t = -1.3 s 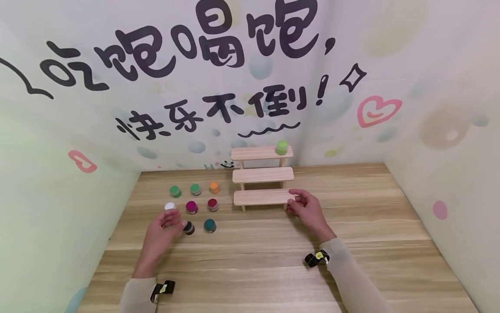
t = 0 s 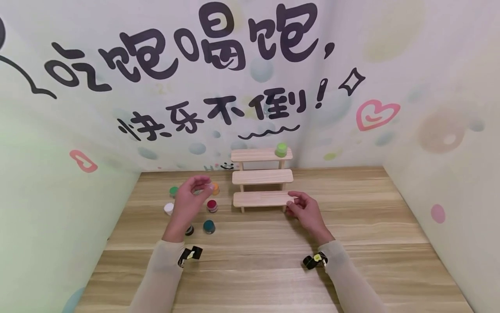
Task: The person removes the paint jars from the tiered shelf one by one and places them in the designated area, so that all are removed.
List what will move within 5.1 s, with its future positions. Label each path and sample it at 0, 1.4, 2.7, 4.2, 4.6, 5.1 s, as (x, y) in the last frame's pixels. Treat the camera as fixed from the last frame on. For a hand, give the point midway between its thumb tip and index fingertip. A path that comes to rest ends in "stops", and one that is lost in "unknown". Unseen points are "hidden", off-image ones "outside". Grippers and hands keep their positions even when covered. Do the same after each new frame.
lime green paint jar: (281, 150) (281, 150) (282, 150) (246, 168) (226, 174) (202, 189)
left hand: (211, 182) (265, 151) (283, 148) (248, 167) (228, 173) (204, 186)

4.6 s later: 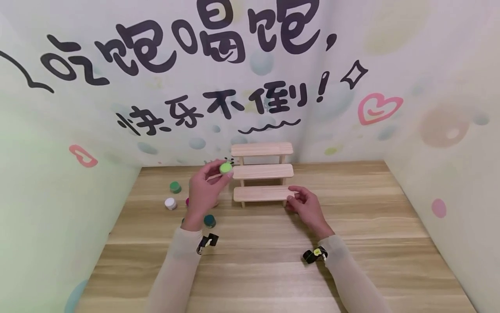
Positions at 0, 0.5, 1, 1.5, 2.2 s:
lime green paint jar: (226, 169) (202, 184) (184, 194) (170, 209) (164, 222)
left hand: (228, 168) (204, 181) (184, 191) (171, 205) (164, 219)

